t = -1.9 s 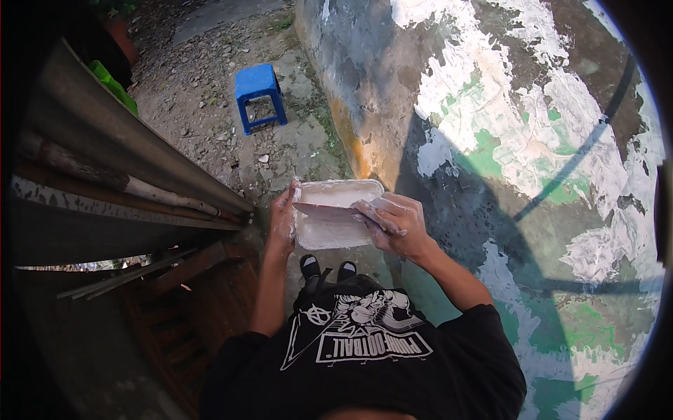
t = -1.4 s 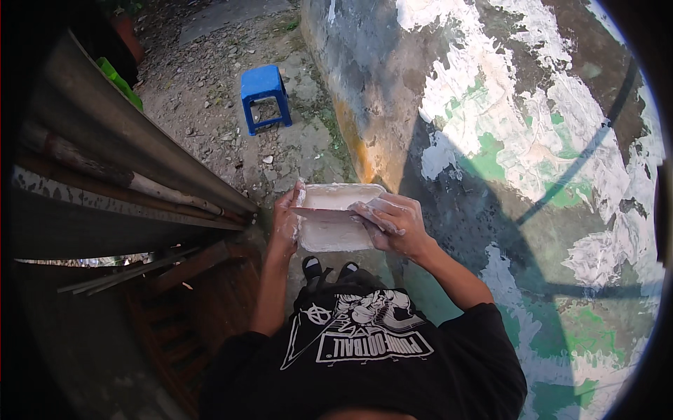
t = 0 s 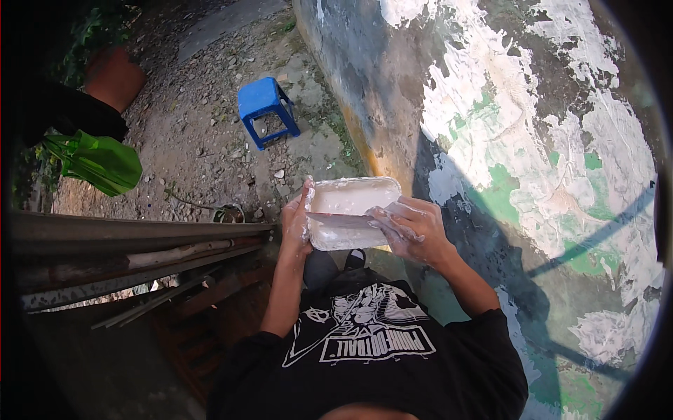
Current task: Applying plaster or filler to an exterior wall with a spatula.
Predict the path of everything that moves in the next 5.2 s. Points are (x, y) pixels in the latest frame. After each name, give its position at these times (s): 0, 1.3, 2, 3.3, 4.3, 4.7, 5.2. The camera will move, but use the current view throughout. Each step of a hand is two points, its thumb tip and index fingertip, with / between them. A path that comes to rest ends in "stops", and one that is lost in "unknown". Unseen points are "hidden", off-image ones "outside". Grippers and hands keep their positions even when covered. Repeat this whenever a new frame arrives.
white plastic tray of plaster: (353, 213) (327, 153) (329, 151) (333, 156) (333, 160) (332, 164) (335, 168)
wide plaster-covered spatula: (347, 222) (323, 131) (312, 149) (319, 155) (320, 155) (325, 153) (322, 159)
left hand: (309, 182)/(327, 190) (308, 110)/(320, 125) (310, 110)/(321, 124) (311, 115)/(322, 128) (313, 116)/(323, 130) (315, 119)/(326, 134) (319, 120)/(331, 137)
right hand: (384, 224)/(372, 215) (347, 150)/(339, 132) (343, 171)/(331, 151) (350, 182)/(337, 156) (347, 172)/(337, 155) (351, 172)/(342, 154) (348, 177)/(339, 158)

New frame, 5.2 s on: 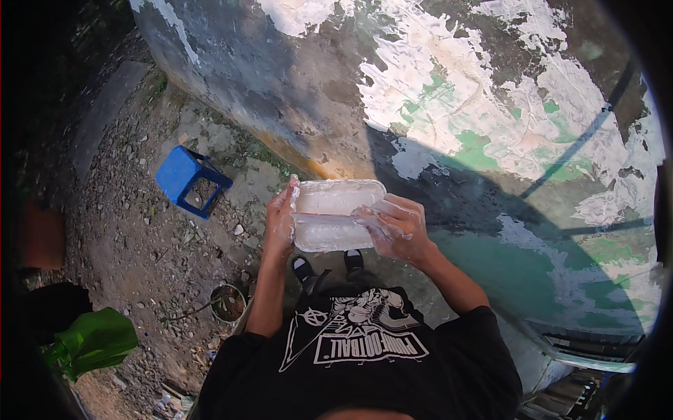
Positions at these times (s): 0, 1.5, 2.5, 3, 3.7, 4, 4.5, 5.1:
white plastic tray of plaster: (338, 215) (333, 218) (321, 215) (342, 221) (383, 233) (394, 248) (397, 251) (400, 245)
wide plaster-covered spatula: (335, 220) (337, 204) (316, 223) (351, 208) (393, 241) (407, 233) (413, 246) (417, 258)
left hand: (294, 179)/(312, 187) (287, 185)/(311, 196) (279, 182)/(305, 191) (299, 183)/(322, 195) (354, 192)/(370, 205) (366, 209)/(378, 214) (374, 212)/(387, 224) (380, 209)/(392, 221)
right hand: (368, 222)/(356, 213) (367, 215)/(355, 204) (349, 230)/(332, 219) (379, 219)/(370, 210) (416, 252)/(411, 242) (433, 250)/(428, 238) (433, 262)/(430, 252) (436, 267)/(433, 258)

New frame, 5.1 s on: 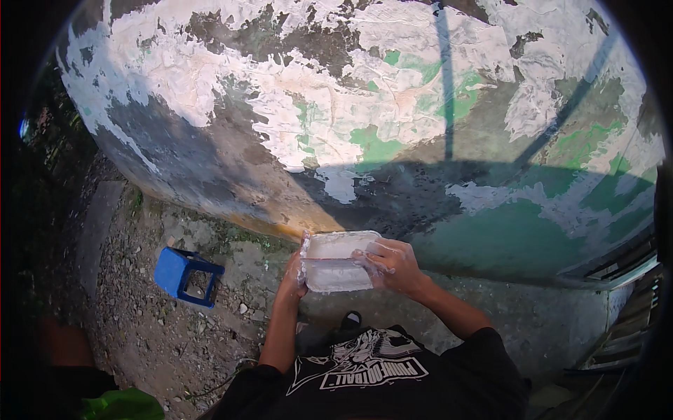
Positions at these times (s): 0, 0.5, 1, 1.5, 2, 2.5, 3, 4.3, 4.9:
white plastic tray of plaster: (341, 260) (348, 249) (349, 238) (351, 250) (349, 261) (344, 265) (350, 263) (367, 236) (378, 206)
wide plaster-covered spatula: (341, 262) (350, 251) (353, 239) (347, 247) (348, 261) (340, 274) (350, 263) (383, 194) (421, 139)
left hand: (303, 235)/(327, 243) (308, 224)/(332, 232) (308, 213)/(333, 222) (311, 222)/(335, 230) (307, 233)/(330, 243) (304, 238)/(328, 245) (310, 236)/(332, 245) (325, 203)/(345, 213) (338, 162)/(360, 176)
right hand: (368, 264)/(355, 256) (373, 250)/(363, 244) (381, 247)/(369, 237) (376, 255)/(363, 244) (375, 261)/(366, 252) (374, 276)/(360, 268) (380, 267)/(372, 256) (408, 208)/(406, 195) (438, 156)/(439, 140)

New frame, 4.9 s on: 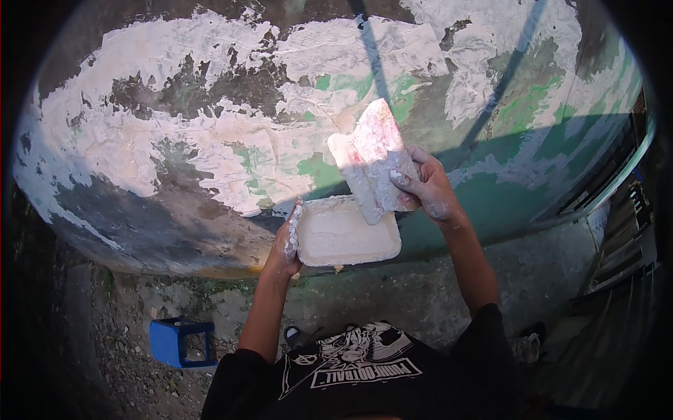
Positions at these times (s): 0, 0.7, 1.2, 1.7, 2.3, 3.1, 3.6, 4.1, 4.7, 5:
white plastic tray of plaster: (346, 231) (340, 224) (335, 223) (331, 227) (321, 229) (315, 236) (307, 237) (305, 238) (311, 243) (319, 237)
wide plaster-covered spatula: (372, 161) (368, 70) (371, 64) (373, 86) (354, 83) (332, 57) (313, 167) (298, 241) (304, 238) (333, 171)
left hand: (296, 202)/(320, 207) (293, 199)/(315, 203) (290, 199)/(311, 204) (287, 202)/(310, 208) (279, 205)/(301, 211) (273, 211)/(294, 218) (263, 212)/(285, 218) (262, 214)/(287, 221) (268, 217)/(293, 226) (272, 207)/(296, 217)
right hand: (393, 173)/(390, 156) (390, 94)/(369, 73) (397, 89)/(380, 64) (395, 106)/(377, 89) (375, 112)/(358, 88) (354, 88)/(336, 63) (345, 171)/(333, 153) (332, 245)/(311, 234) (331, 239)/(316, 227) (361, 184)/(357, 158)

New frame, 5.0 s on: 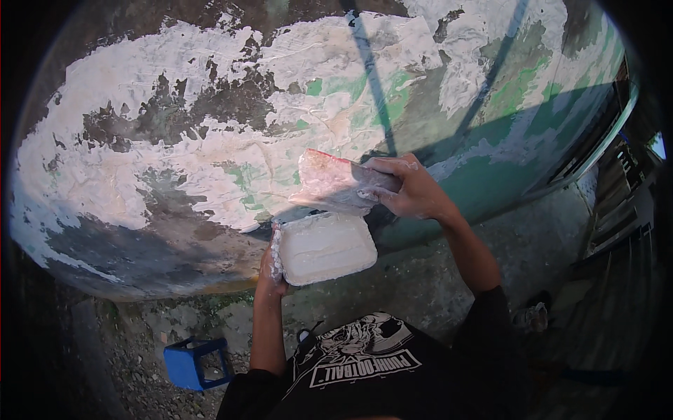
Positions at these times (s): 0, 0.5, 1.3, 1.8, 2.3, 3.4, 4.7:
white plastic tray of plaster: (327, 248) (337, 247) (331, 250) (325, 251) (325, 249) (312, 253) (309, 260)
wide plaster-covered spatula: (339, 184) (366, 65) (356, 100) (387, 60) (389, 63) (329, 85) (304, 264)
left hand: (275, 225)/(300, 230) (286, 225)/(311, 229) (283, 229)/(307, 234) (277, 231)/(300, 235) (277, 229)/(299, 233) (263, 238)/(286, 238) (261, 243)/(288, 245)
right hand: (369, 193)/(362, 167) (392, 90)/(371, 68) (374, 123)/(364, 102) (400, 94)/(388, 67) (400, 98)/(391, 69) (351, 107)/(334, 84) (338, 259)/(314, 248)

